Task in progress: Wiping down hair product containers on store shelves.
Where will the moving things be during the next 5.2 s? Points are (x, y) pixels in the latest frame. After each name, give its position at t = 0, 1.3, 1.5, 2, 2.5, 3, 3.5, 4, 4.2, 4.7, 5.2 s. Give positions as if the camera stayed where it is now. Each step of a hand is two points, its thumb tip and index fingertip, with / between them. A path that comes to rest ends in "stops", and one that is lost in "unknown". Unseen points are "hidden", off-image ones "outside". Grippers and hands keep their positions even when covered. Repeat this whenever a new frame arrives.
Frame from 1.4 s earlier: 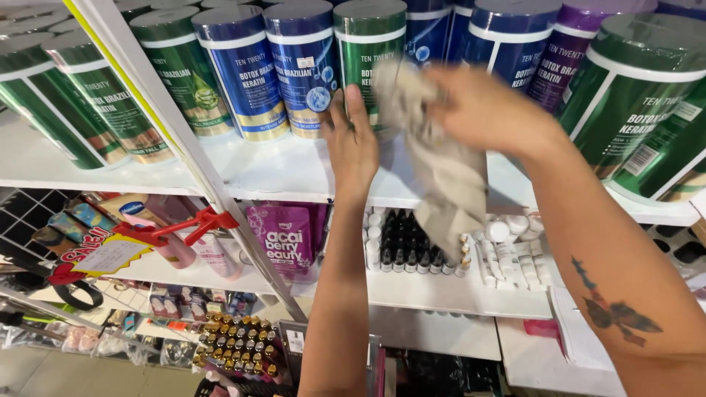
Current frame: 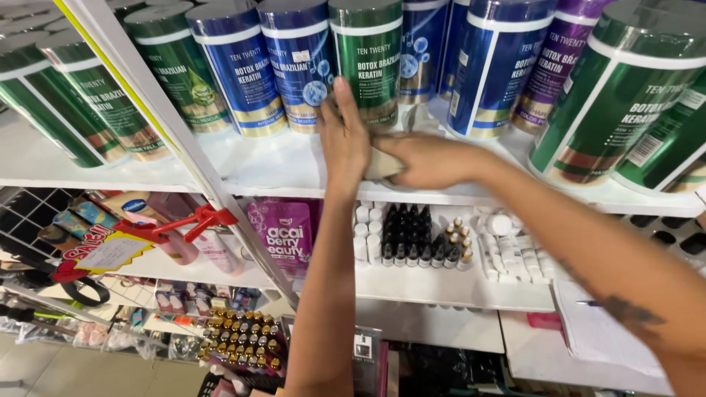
beige cleaning cloth: (388, 157) (413, 112) (468, 134) (484, 138) (473, 167) (497, 104) (514, 145) (489, 154) (469, 158) (462, 159) (554, 79)
left hand: (341, 84)/(332, 91) (378, 90)/(370, 87) (458, 83)/(435, 66) (437, 84)/(414, 73) (440, 85)/(432, 99) (430, 83)/(425, 100) (418, 85)/(409, 90) (427, 88)/(416, 98) (428, 88)/(422, 102) (427, 86)/(426, 108) (425, 84)/(427, 112)
right hand: (387, 185)/(365, 142) (413, 130)/(419, 104) (398, 124)/(396, 114) (405, 156)/(412, 118) (483, 190)/(472, 138) (490, 114)/(502, 55) (436, 161)/(434, 123) (465, 191)/(458, 155) (467, 185)/(455, 155) (470, 180)/(456, 151) (580, 121)/(589, 46)

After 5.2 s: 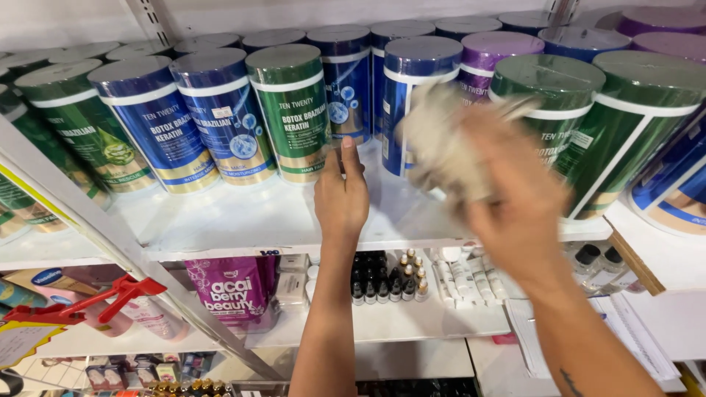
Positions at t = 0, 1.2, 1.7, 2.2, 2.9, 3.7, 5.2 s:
beige cleaning cloth: (447, 143) (480, 86) (546, 127) (523, 190) (481, 207) (475, 213) (501, 215)
green keratin tub: (541, 121) (522, 146) (514, 159) (504, 147) (395, 134) (364, 127) (375, 131)
left hand: (348, 140)/(356, 161) (547, 166)/(465, 113) (538, 192)/(477, 115) (518, 220)/(441, 129) (429, 187)/(352, 153) (406, 180)/(316, 132) (428, 222)/(426, 187)
right hand: (475, 176)/(466, 119) (477, 94)/(496, 61) (543, 117)/(584, 74) (525, 195)/(531, 160) (488, 234)/(486, 185) (482, 241)/(483, 191) (577, 165)/(602, 86)

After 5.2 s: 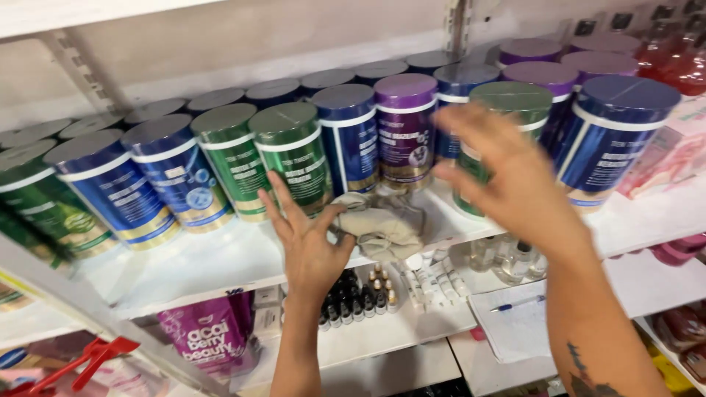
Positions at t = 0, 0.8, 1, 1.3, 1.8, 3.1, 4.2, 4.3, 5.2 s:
left hand: (354, 235)/(345, 206) (554, 160)/(548, 97) (539, 150)/(535, 98) (536, 145)/(539, 96) (536, 147)/(533, 100) (403, 154)/(388, 136) (335, 181)/(279, 153) (333, 181)/(272, 152) (282, 214)/(202, 182)
right hand: (435, 175)/(440, 116) (665, 56)/(670, 20) (634, 77)/(634, 57) (569, 80)/(560, 59) (545, 76)/(541, 55) (398, 96)/(402, 75) (270, 125)/(274, 110) (266, 113)/(274, 94) (191, 128)/(204, 91)

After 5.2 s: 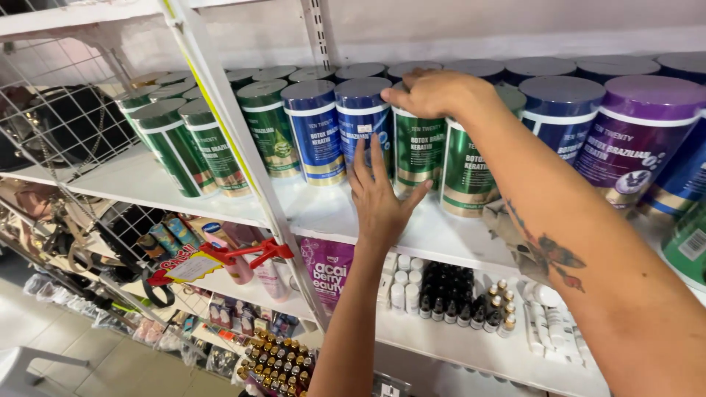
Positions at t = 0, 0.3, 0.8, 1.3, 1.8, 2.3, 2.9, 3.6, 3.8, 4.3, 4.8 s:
left hand: (434, 186)/(378, 136) (409, 171)/(344, 146) (378, 173)/(322, 146) (355, 184)/(287, 148) (345, 171)/(270, 156) (335, 169)/(265, 165) (330, 168)/(261, 166) (327, 167)/(263, 168) (326, 167)/(262, 166) (325, 167)/(263, 164) (361, 175)/(307, 140)
right hand: (384, 86)/(402, 57) (345, 100)/(359, 72) (325, 112)/(340, 77) (291, 98)/(317, 87) (288, 122)/(273, 80) (273, 150)/(244, 117) (270, 140)/(245, 93) (256, 128)/(233, 83) (259, 135)/(232, 96) (271, 140)/(247, 89) (372, 152)/(376, 101)

